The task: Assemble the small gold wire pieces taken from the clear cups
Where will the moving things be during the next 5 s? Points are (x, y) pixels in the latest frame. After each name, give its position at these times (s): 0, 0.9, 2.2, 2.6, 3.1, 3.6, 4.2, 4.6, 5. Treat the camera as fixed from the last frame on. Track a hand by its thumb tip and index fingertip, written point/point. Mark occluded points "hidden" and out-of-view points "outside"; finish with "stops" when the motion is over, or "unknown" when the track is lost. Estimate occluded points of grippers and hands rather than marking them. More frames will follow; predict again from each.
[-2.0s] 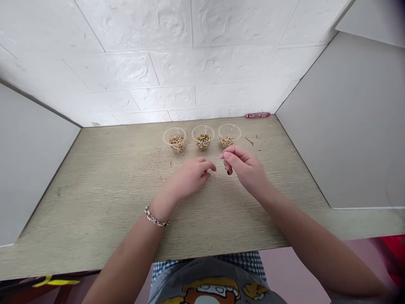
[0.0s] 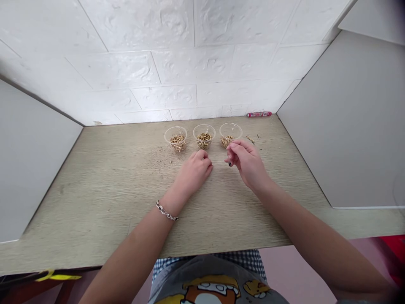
small gold wire piece: (228, 148) (218, 156) (217, 157) (215, 158) stops
small gold wire piece: hidden (210, 163) (210, 163) (210, 163) (209, 162) (210, 161) (209, 161) (206, 158) (204, 156)
left hand: (212, 166)/(209, 168) (207, 167)/(205, 167) (209, 159)/(208, 161) (209, 159)/(209, 163) (203, 162)/(210, 163) (202, 164)/(210, 165) (208, 160)/(207, 163) (205, 162)/(204, 163) (203, 156)/(204, 160)
right hand: (230, 145)/(228, 151) (219, 154)/(219, 160) (216, 155)/(216, 161) (215, 156)/(215, 162) stops

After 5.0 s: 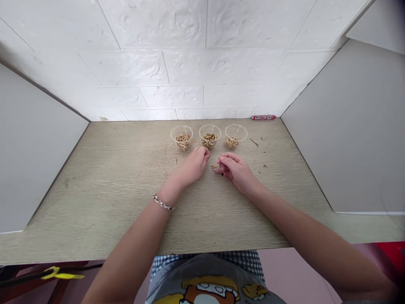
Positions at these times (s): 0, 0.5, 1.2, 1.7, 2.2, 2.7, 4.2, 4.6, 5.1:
small gold wire piece: (209, 155) (214, 158) (212, 157) (218, 157) hidden hidden hidden hidden hidden
left hand: (208, 156)/(208, 160) (216, 155)/(218, 159) (212, 159)/(213, 163) (219, 156)/(218, 160) (218, 153)/(219, 158) (218, 153)/(220, 157) (221, 152)/(224, 157) (219, 153)/(221, 160) (220, 154)/(220, 163)

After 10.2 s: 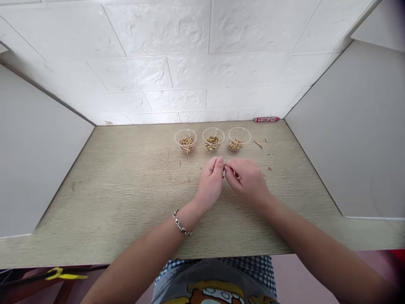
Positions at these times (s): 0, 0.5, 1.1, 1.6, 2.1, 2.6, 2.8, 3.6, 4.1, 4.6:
left hand: (223, 158)/(221, 172) (227, 158)/(223, 172) (228, 157)/(224, 171) (227, 158)/(223, 173) (230, 158)/(226, 175) (226, 156)/(223, 173) (225, 156)/(222, 173) (230, 157)/(224, 175) stops

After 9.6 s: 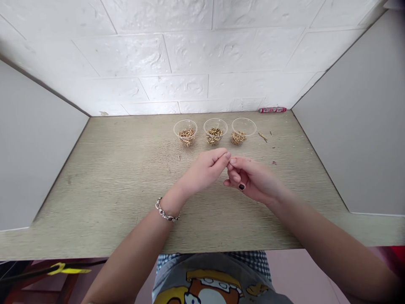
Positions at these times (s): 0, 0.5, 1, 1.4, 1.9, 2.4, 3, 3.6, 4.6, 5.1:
left hand: (231, 154)/(223, 169) (229, 157)/(223, 173) (229, 157)/(222, 172) (229, 156)/(224, 172) (229, 153)/(225, 171) (231, 155)/(229, 174) (231, 156)/(232, 176) (231, 151)/(227, 171) (231, 152)/(229, 173) (231, 152)/(230, 175)
right hand: (229, 161)/(233, 171) (225, 167)/(228, 172) (224, 165)/(224, 173) (224, 164)/(224, 172) (227, 161)/(227, 170) (228, 162)/(232, 171) (233, 159)/(234, 173) (233, 158)/(235, 174) (230, 159)/(237, 175) (232, 160)/(238, 175)

